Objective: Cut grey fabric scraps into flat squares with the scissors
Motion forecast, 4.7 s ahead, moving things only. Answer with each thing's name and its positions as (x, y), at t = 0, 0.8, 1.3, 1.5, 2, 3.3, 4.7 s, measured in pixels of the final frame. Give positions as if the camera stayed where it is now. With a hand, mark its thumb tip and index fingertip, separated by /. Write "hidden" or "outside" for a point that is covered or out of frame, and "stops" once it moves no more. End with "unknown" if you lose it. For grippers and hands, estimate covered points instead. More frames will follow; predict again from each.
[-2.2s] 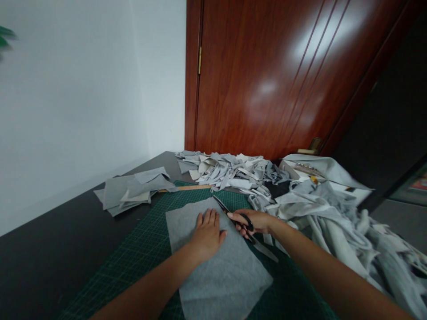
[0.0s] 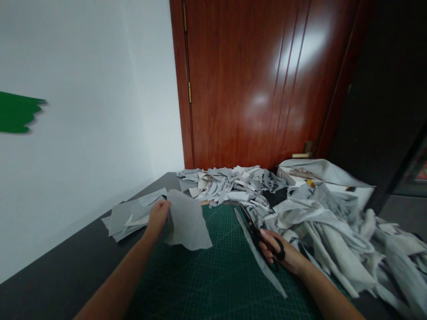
black scissors: (259, 237) (272, 235) (283, 231) (281, 231) (294, 227) stops
grey fabric square: (186, 222) (145, 206) stops
long grey fabric piece with curled edges: hidden hidden hidden hidden hidden (274, 218) (210, 218)
left hand: (168, 202)/(171, 206) (267, 291)/(273, 261) (233, 211)/(232, 204) (227, 201)/(225, 201) (269, 239)/(270, 224) (268, 230)/(277, 232) (231, 223)/(232, 223)
right hand: (261, 230)/(264, 244) (274, 238)/(267, 238) (282, 232)/(273, 228) (279, 232)/(271, 228) (289, 228)/(282, 221) (289, 226)/(284, 219) (286, 227)/(285, 222)

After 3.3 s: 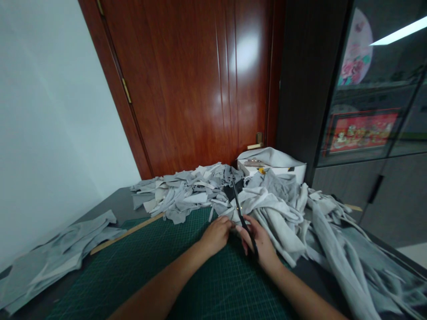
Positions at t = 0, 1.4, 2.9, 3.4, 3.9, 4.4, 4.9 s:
black scissors: (244, 224) (246, 224) (237, 227) (241, 227) (233, 255) (246, 234) (240, 242)
long grey fabric piece with curled edges: (234, 216) (167, 236) (140, 262) (214, 228) (133, 242) (173, 269) (184, 263)
small grey fabric scrap: hidden (198, 255) (173, 235) (187, 213) (187, 213) (187, 213) (187, 208)
left hand: (226, 231)/(234, 231) (188, 236)/(190, 235) (172, 248)/(171, 247) (215, 203)/(219, 202) (119, 190)/(123, 193) (205, 281)/(208, 259) (189, 217)/(189, 211)
right hand: (236, 225)/(237, 217) (238, 225)/(241, 219) (231, 231)/(231, 226) (234, 227)/(235, 222) (226, 269)/(225, 256) (239, 238)/(241, 235) (240, 238)/(236, 240)

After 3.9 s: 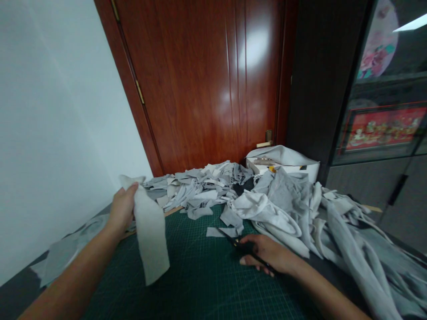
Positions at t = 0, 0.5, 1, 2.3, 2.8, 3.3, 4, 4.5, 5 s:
black scissors: (246, 249) (258, 230) (252, 237) (254, 228) (244, 252) (244, 248) (243, 249) (242, 249) (244, 256)
long grey fabric piece with curled edges: (151, 233) (187, 260) (197, 255) (197, 255) (175, 246) (180, 270) (181, 244) (179, 243) (170, 244)
left hand: (139, 184)/(142, 188) (219, 272)/(221, 252) (201, 212)/(200, 206) (220, 209)/(225, 209) (184, 219)/(179, 228) (184, 256)/(190, 251) (193, 242)/(203, 242) (204, 238)/(209, 229) (198, 234)/(210, 229)
right hand: (240, 261)/(237, 250) (251, 233)/(252, 231) (253, 233)/(248, 235) (262, 212)/(247, 226) (248, 230)/(248, 264) (247, 227)/(245, 253) (243, 231)/(247, 263) (244, 233)/(238, 250) (241, 241)/(242, 264)

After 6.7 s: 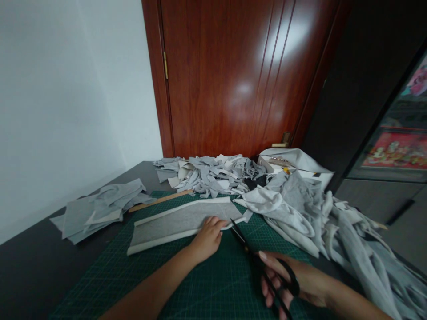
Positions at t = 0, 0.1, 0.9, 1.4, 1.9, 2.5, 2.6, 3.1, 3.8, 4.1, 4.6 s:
left hand: (218, 234)/(229, 226) (219, 235)/(230, 230) (222, 238)/(236, 238) (227, 234)/(233, 225) (227, 225)/(228, 213) (227, 228)/(229, 227) (228, 231)/(230, 230) (232, 239)/(231, 226) (221, 246)/(235, 239) stops
right hand: (258, 250)/(258, 273) (259, 253)/(258, 276) (257, 254)/(257, 283) (256, 255)/(256, 283) (254, 247)/(256, 273) (256, 256)/(262, 288) (257, 256)/(263, 293) (257, 269)/(262, 285) (256, 266)/(264, 284) (253, 263)/(265, 282) (250, 269)/(262, 286)

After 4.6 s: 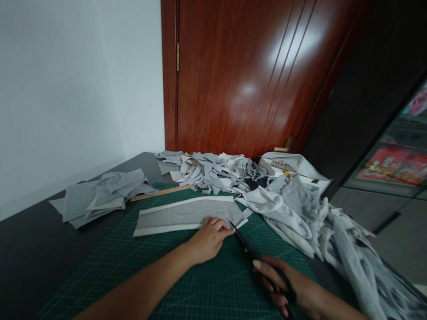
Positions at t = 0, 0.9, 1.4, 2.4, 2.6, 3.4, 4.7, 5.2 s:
black scissors: (256, 262) (249, 257) (247, 247) (247, 244) (246, 243) (247, 247) (245, 236) (242, 234)
left hand: (221, 239)/(236, 234) (227, 230)/(230, 234) (225, 229)/(230, 233) (225, 230)/(230, 233) (226, 231)/(230, 234) (225, 234)/(231, 236) (229, 224)/(221, 204) (230, 224)/(219, 203)
right hand: (253, 262)/(262, 280) (248, 244)/(249, 270) (243, 235)/(246, 257) (245, 233)/(246, 254) (242, 232)/(244, 252) (242, 235)/(242, 254) (241, 228)/(245, 246) (234, 226)/(241, 241)

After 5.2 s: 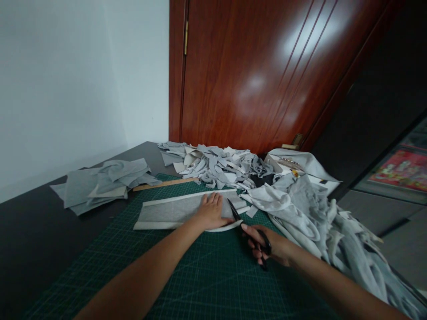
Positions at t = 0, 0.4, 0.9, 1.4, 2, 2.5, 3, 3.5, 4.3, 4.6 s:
black scissors: (248, 231) (248, 230) (242, 221) (241, 218) (248, 233) (244, 229) (237, 221) (235, 219) (262, 230) (269, 246)
long grey fabric piece with curled edges: (188, 211) (189, 210) (188, 211) (188, 210) (182, 221) (182, 220) (183, 220) (182, 220) (180, 219) (184, 211)
left hand: (234, 220)/(223, 197) (234, 220)/(222, 197) (233, 218)/(221, 197) (233, 218)/(221, 197) (223, 214)/(220, 208) (224, 211)/(218, 198) (224, 212)/(218, 198) unknown
right hand: (240, 223)/(246, 238) (240, 223)/(244, 237) (235, 213)/(243, 229) (233, 211)/(242, 227) (244, 228)/(250, 244) (240, 222)/(245, 236) (229, 213)/(237, 228) (227, 213)/(235, 226) (263, 225)/(261, 237) (277, 245)/(278, 261)

